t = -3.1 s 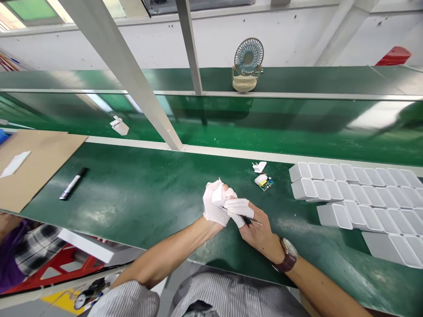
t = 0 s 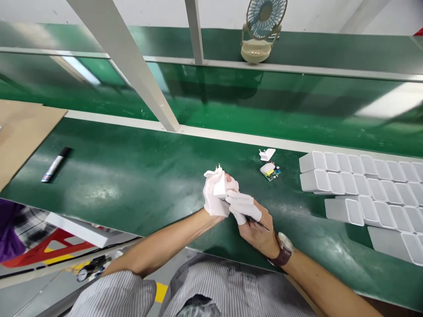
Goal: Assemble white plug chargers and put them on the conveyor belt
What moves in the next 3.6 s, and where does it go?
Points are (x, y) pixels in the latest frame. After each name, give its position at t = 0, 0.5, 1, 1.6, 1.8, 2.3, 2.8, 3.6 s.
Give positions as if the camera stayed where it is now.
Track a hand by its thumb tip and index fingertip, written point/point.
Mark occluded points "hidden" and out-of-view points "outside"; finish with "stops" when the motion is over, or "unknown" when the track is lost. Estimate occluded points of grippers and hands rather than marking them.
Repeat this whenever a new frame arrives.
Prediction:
white plug charger: (219, 184) (222, 206) (209, 198) hidden (301, 304) (251, 229) (250, 220) (252, 221)
black tweezers: (249, 216) (268, 213) (273, 207) (264, 240) (187, 182) (161, 173) stops
left hand: (220, 174)/(227, 183) (208, 159)/(215, 176) (223, 166)/(225, 174) (253, 219)/(244, 208) (202, 182)/(200, 182) (226, 215)/(217, 200) (219, 170)/(226, 171) (248, 209)/(249, 187)
right hand: (236, 214)/(231, 211) (250, 210)/(253, 204) (259, 204)/(260, 196) (254, 224)/(257, 223) (249, 210)/(257, 187) (252, 202)/(242, 193) (251, 200)/(244, 191) (254, 193)/(243, 189)

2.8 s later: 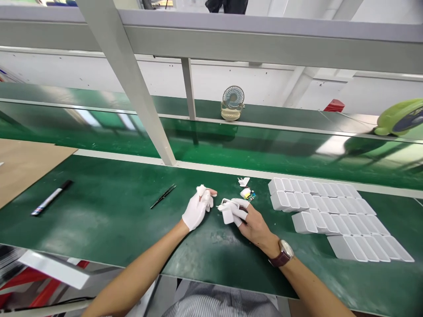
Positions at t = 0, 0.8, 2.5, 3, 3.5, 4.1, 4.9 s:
white plug charger: (227, 211) (228, 211) (246, 185) (206, 156) (154, 119) stops
black tweezers: (163, 196) (163, 196) (163, 196) (164, 195) (165, 193) (138, 184) (132, 182)
left hand: (209, 191)/(215, 194) (234, 224)/(233, 204) (219, 192)/(215, 185) unknown
right hand: (235, 216)/(229, 206) (236, 208)/(229, 206) (235, 212)/(232, 198) (235, 216)/(227, 208) (234, 224)/(225, 218) stops

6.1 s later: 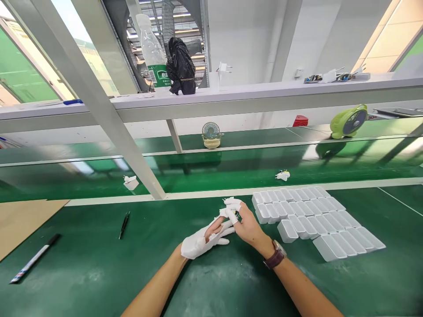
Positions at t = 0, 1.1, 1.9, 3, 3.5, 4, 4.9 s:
circuit board with wired white plug: (283, 175) (283, 175) (283, 175) (283, 175) (283, 175) (218, 174) (229, 227)
left hand: (203, 238)/(226, 216) (207, 224)/(227, 214) (227, 242)/(230, 218) (228, 261)/(225, 210) (211, 196)/(200, 180) (216, 180)/(209, 171) (230, 210)/(229, 201)
right hand: (230, 213)/(224, 210) (237, 215)/(229, 207) (230, 220)/(225, 213) (222, 227)/(225, 207) (234, 217)/(235, 210) (236, 218)/(236, 216) (216, 232)/(220, 223)

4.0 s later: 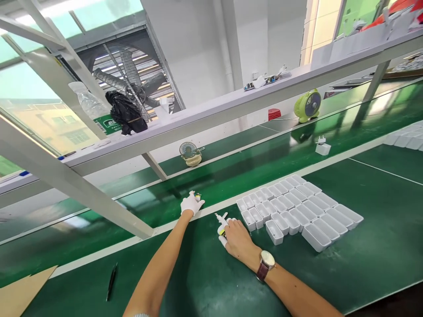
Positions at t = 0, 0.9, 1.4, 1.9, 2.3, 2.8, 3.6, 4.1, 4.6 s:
circuit board with wired white plug: (196, 196) (203, 258) (205, 243) (209, 243) (193, 256) (189, 255) (194, 254) (192, 248) (182, 258)
white charger shell: (274, 232) (274, 232) (274, 227) (220, 204) (179, 240) (190, 242) (194, 252) (194, 253) (198, 257)
left hand: (203, 200)/(194, 193) (212, 232)/(212, 222) (272, 236)/(267, 230) (222, 212)/(219, 216) (181, 241)/(182, 242) (193, 254)/(179, 229) (202, 271)/(192, 233) (201, 263)/(192, 237) (198, 264)/(199, 241)
right hand: (226, 236)/(226, 234) (206, 260)/(210, 248) (211, 265)/(209, 252) (206, 266)/(211, 247) (204, 286)/(205, 249) (200, 275)/(207, 258) (213, 260)/(208, 244) (214, 254)/(207, 237) (211, 264)/(201, 247)

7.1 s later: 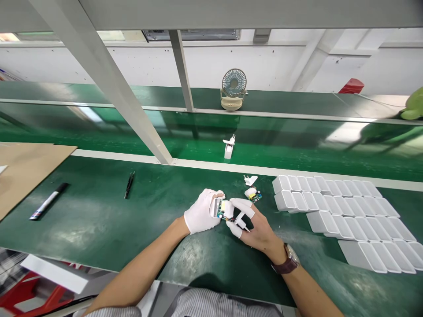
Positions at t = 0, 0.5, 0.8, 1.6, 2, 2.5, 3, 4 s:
circuit board with wired white plug: (225, 210) (227, 208) (226, 209) (224, 213) (222, 213) stops
left hand: (217, 213)/(223, 199) (221, 222)/(221, 194) (219, 220)/(218, 197) (218, 217)/(223, 194) (219, 217)/(224, 196) (219, 217)/(225, 197) (215, 216)/(222, 201) (216, 218)/(223, 200)
right hand: (234, 222)/(233, 203) (234, 220)/(237, 200) (234, 221)/(237, 202) (232, 227)/(233, 207) (231, 226)/(231, 205) (231, 225)/(230, 205) (231, 231)/(230, 217) (231, 228)/(229, 210)

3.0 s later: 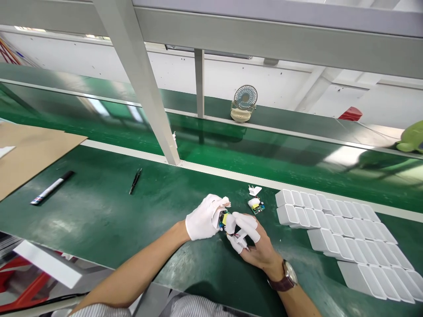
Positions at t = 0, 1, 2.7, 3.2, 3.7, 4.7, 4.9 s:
circuit board with wired white plug: (227, 222) (227, 220) (227, 218) (249, 205) (233, 215) stops
white charger shell: (217, 217) (218, 216) (218, 215) (217, 210) (217, 211) (216, 206) (216, 205)
left hand: (220, 221)/(229, 206) (220, 223)/(229, 205) (223, 217)/(229, 203) (220, 211)/(224, 202) (220, 214)/(221, 213) (228, 222)/(226, 205) (226, 221)/(226, 205)
right hand: (236, 238)/(239, 222) (236, 235)/(238, 216) (234, 233)/(239, 213) (258, 207)/(250, 205) (240, 228)/(245, 208) (232, 223)/(233, 206) (230, 226)/(232, 207)

